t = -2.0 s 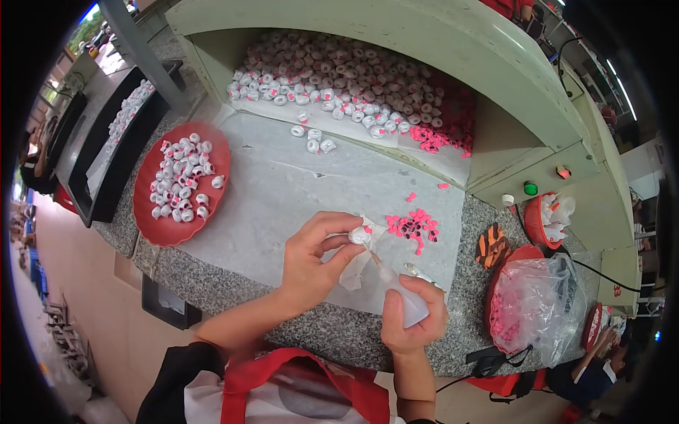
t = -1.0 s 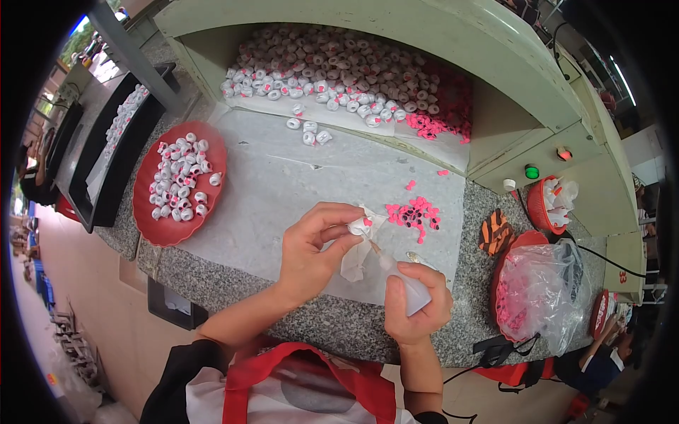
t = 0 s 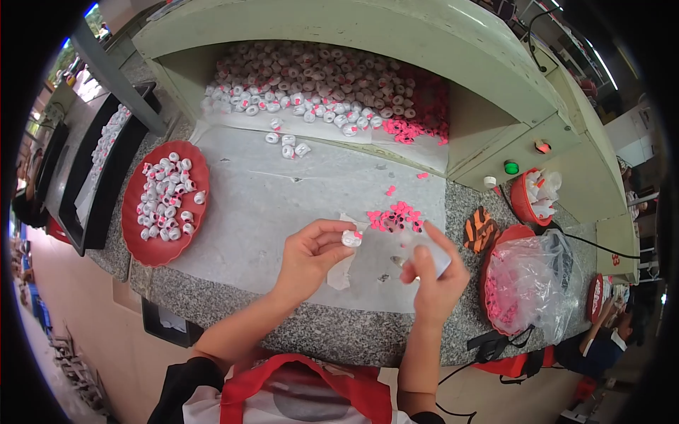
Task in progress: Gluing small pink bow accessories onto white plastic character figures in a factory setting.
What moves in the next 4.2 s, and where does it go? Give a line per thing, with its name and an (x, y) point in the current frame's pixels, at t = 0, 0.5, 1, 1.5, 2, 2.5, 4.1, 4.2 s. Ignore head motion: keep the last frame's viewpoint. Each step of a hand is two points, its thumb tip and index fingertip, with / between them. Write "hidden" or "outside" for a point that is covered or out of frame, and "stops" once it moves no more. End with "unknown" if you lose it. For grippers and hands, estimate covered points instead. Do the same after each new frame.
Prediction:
translucent glue squeeze bottle: (429, 255) (399, 235) (416, 258) (403, 261) (400, 266) (386, 261) (397, 252) (397, 253)
white plastic character figure: (351, 238) (353, 242) (353, 236) (365, 248) (363, 251) (359, 244) hidden hidden
white plastic character figure: (287, 152) (287, 152) (287, 152) (287, 152) (287, 152) (287, 152) (308, 180) (321, 194)
small pink bow piece: hidden hidden (378, 246) (362, 255) (364, 258) (358, 245) hidden hidden
left hand: (348, 251)/(347, 226) (351, 256)/(352, 236) (349, 247)/(349, 227) (352, 261)/(363, 239) (355, 259)/(363, 241) (343, 237)/(353, 227) (297, 181)/(298, 169) (306, 197)/(311, 184)
right hand: (416, 252)/(422, 241) (395, 232)/(403, 228) (383, 250)/(386, 238) (369, 259)/(381, 249) (366, 263)/(373, 246) (359, 250)/(374, 227) (376, 252)/(390, 229) (377, 252)/(391, 229)

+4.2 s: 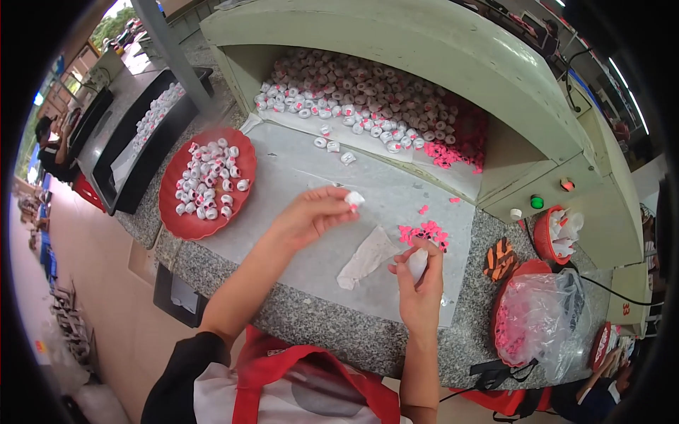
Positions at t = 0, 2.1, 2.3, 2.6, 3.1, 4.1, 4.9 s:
translucent glue squeeze bottle: (417, 264) (423, 303) (423, 302) (420, 303) (456, 258) (411, 251) (447, 269)
white plastic character figure: (353, 199) hidden hidden (377, 244) (376, 241) (374, 238) (382, 249)
right hand: (398, 261)/(415, 240) (413, 292)/(423, 281) (411, 292)/(422, 281) (408, 291)/(416, 282) (450, 259)/(451, 243) (406, 247)/(415, 246) (424, 254)/(427, 250)

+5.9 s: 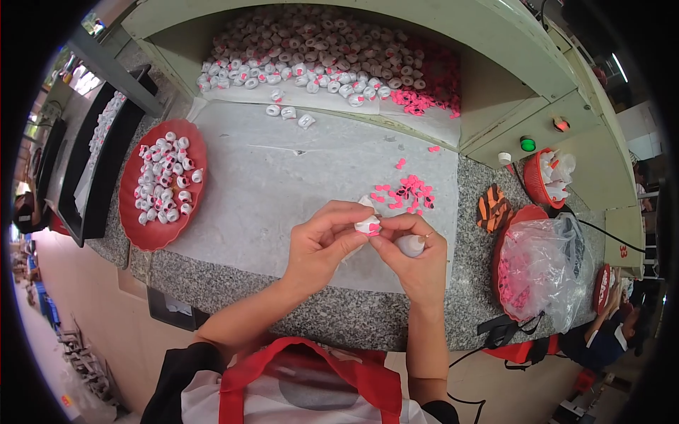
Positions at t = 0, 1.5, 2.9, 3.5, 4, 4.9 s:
translucent glue squeeze bottle: (411, 245) (380, 232) (414, 241) (409, 252) (408, 244) (392, 236)
white plastic character figure: (367, 226) (343, 218) (371, 232) (369, 224) (373, 223) hidden
left hand: (360, 236)/(368, 212) (333, 221)/(337, 200) (364, 242)/(367, 223) (356, 236)/(363, 211) (361, 232)/(368, 210) (275, 110)/(269, 98)
right hand: (373, 239)/(383, 223) (358, 232)/(366, 221) (375, 238)/(379, 222) (376, 243)/(379, 210) (375, 235)/(380, 209) (361, 229)/(362, 215)

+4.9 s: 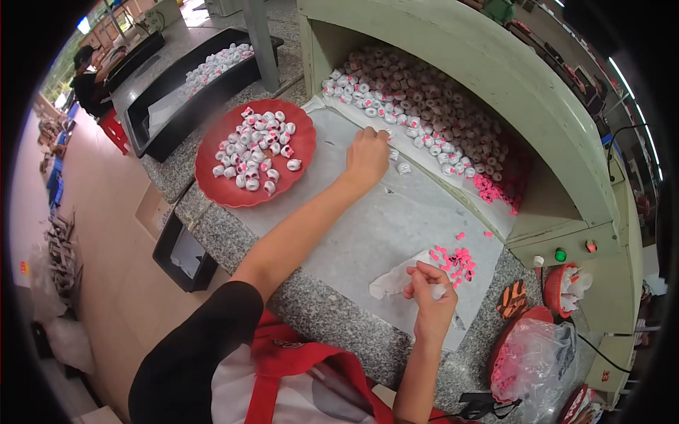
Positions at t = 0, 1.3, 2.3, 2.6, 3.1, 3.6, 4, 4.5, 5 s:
translucent glue squeeze bottle: (436, 290) (437, 318) (442, 320) (442, 320) (443, 260) (444, 298) (441, 297) (430, 289) (451, 297)
white plastic character figure: hidden (407, 257) (407, 256) (406, 255) (406, 248) (411, 259) (411, 274) (400, 235) (408, 254)
left hand: (381, 148)/(381, 135) (407, 266)/(414, 244) (406, 268)/(414, 243) (406, 267)/(412, 241) (407, 258)/(413, 235) (409, 271)/(419, 249) (407, 280)/(420, 265) (399, 245)/(404, 224) (405, 265)/(413, 246)
right hand: (416, 276)/(419, 265) (426, 306)/(439, 296) (431, 305)/(445, 298) (433, 305)/(444, 298) (442, 263)/(447, 256) (429, 285)/(431, 280) (424, 284)/(431, 285) (420, 285)/(427, 281) (431, 288)/(434, 285)

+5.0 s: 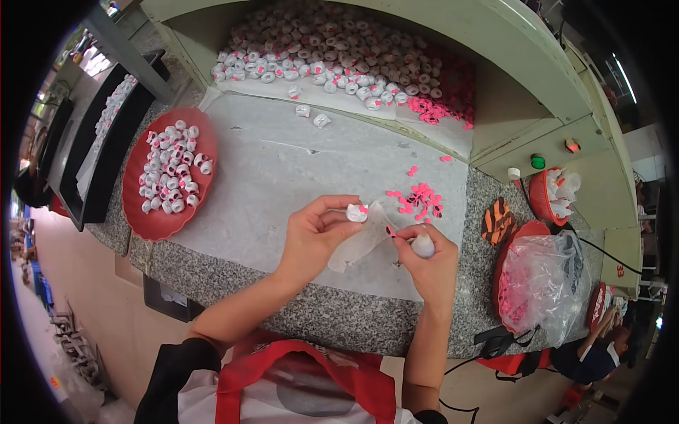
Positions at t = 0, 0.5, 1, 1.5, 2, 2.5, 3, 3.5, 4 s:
translucent glue squeeze bottle: (422, 245) (412, 251) (405, 254) (402, 251) (412, 247) (412, 244) (411, 244) (413, 245) (425, 237)
white plastic character figure: (358, 212) (370, 235) (371, 234) (374, 236) (376, 241) (375, 237) (374, 240) (299, 178) hidden
small pink bow piece: (389, 231) (369, 242) (373, 240) (374, 238) hidden hidden hidden hidden hidden
left hand: (355, 228)/(357, 202) (365, 244)/(373, 223) (365, 242)/(374, 222) (362, 234)/(368, 220) (364, 252)/(366, 235) (367, 249)/(366, 231) (365, 248)/(369, 230) (284, 188)/(283, 171) (337, 111)/(334, 96)
right hand: (396, 242)/(399, 237) (384, 246)/(393, 241) (380, 243)/(387, 233) (373, 247)/(383, 231) (380, 246)/(389, 239) (380, 243)/(392, 238) (381, 242)/(387, 231) (384, 236)/(391, 233) (402, 229)/(412, 219)

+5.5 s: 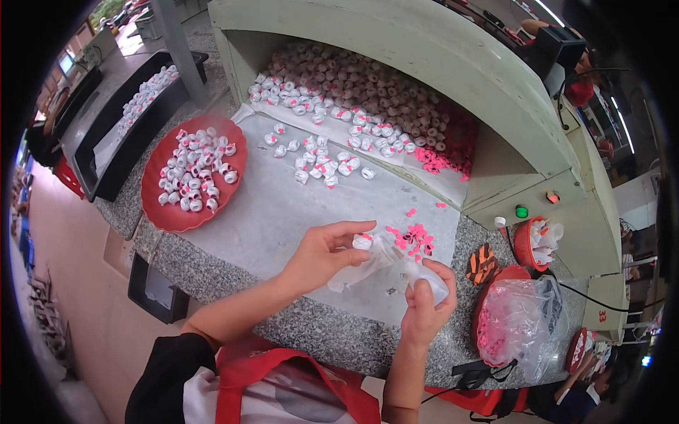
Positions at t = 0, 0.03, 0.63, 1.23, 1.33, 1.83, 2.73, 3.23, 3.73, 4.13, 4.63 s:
translucent glue squeeze bottle: (428, 284) (424, 290) (415, 306) (411, 311) (413, 310) (416, 310) (414, 311) (406, 243) (410, 278) (410, 286) (401, 276)
white plastic character figure: (363, 243) (365, 244) (369, 251) (369, 253) (369, 252) (370, 253) (370, 250) (370, 248) (372, 255) (377, 266) (374, 257)
right hand: (419, 277)/(427, 262) (416, 282)/(427, 267) (405, 298)/(415, 287) (400, 297)/(408, 289) (401, 297)/(409, 290) (400, 298)/(413, 289) (401, 297)/(410, 289) (402, 244)/(412, 243) (382, 269)/(389, 266) (380, 276)/(391, 263) (376, 268)/(391, 251)

